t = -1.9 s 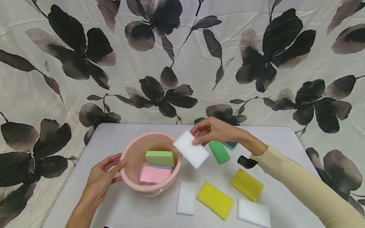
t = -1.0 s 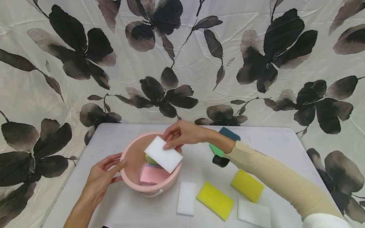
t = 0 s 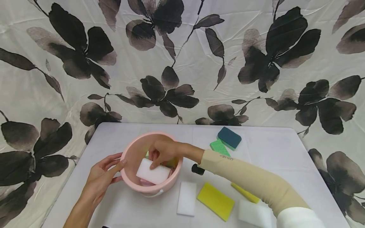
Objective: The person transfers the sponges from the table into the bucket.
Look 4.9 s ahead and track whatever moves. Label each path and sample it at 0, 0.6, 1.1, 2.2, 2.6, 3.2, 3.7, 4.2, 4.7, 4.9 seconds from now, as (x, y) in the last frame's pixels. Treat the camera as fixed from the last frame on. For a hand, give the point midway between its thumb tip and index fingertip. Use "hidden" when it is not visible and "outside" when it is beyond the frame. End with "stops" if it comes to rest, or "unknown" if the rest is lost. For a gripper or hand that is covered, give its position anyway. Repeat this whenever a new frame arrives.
right hand: (147, 164) (148, 168) (149, 160) (163, 150) (175, 149) (190, 157) (201, 170) (205, 184) (204, 189) (204, 189)

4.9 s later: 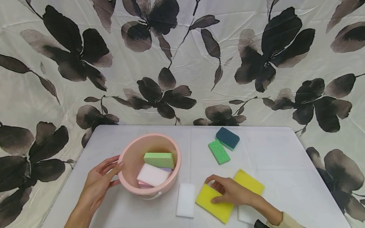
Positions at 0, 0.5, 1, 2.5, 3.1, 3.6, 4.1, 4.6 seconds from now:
yellow sponge: (214, 203) (217, 201) (215, 191) (187, 160) (171, 155) (159, 157) (149, 164) (147, 170)
right hand: (202, 190) (207, 186) (207, 176) (183, 144) (166, 140) (155, 143) (144, 151) (140, 157)

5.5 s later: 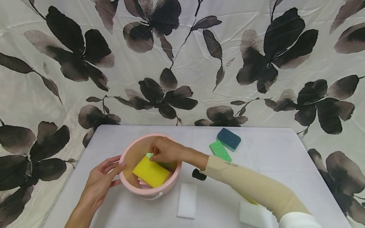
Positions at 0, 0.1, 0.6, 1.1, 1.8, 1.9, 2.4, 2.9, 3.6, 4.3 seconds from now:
green textured sponge: (220, 152) (220, 152) (220, 152) (220, 152) (220, 152) (220, 152) (220, 152) (220, 152) (218, 154) (213, 156)
right hand: (146, 156) (147, 156) (157, 145) (170, 136) (194, 133) (197, 133) (209, 136) (213, 142) (215, 151) (211, 152)

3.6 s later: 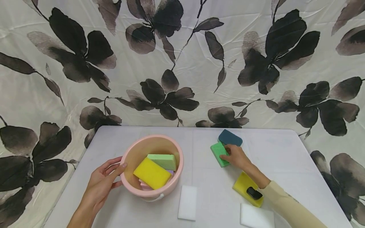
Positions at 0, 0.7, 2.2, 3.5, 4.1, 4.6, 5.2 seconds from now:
green textured sponge: (221, 155) (216, 156) (210, 148) (181, 144) (163, 153) (153, 165) (152, 171)
right hand: (216, 152) (212, 153) (208, 142) (178, 137) (159, 146) (148, 159) (148, 165)

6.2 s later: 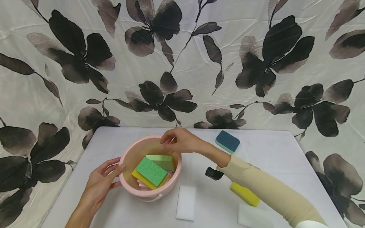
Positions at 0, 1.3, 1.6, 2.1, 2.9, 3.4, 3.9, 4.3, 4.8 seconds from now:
dark blue and teal scouring sponge: (228, 142) (228, 142) (228, 142) (228, 142) (227, 141) (227, 142) (226, 146) (224, 147) (221, 147)
right hand: (158, 146) (201, 133) (208, 133) (219, 132) (225, 135) (224, 137) (224, 139) (223, 140) (221, 138)

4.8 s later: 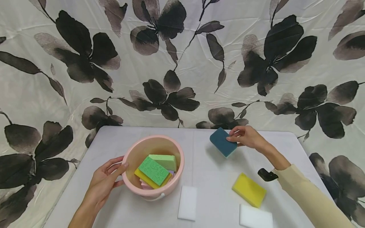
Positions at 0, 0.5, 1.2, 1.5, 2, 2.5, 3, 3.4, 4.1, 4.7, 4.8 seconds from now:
dark blue and teal scouring sponge: (224, 142) (216, 138) (200, 135) (188, 137) (173, 142) (166, 151) (162, 152) (163, 155) stops
right hand: (223, 137) (217, 133) (200, 130) (189, 131) (174, 135) (163, 142) (156, 146) (155, 149) (163, 146) (181, 147) (183, 150)

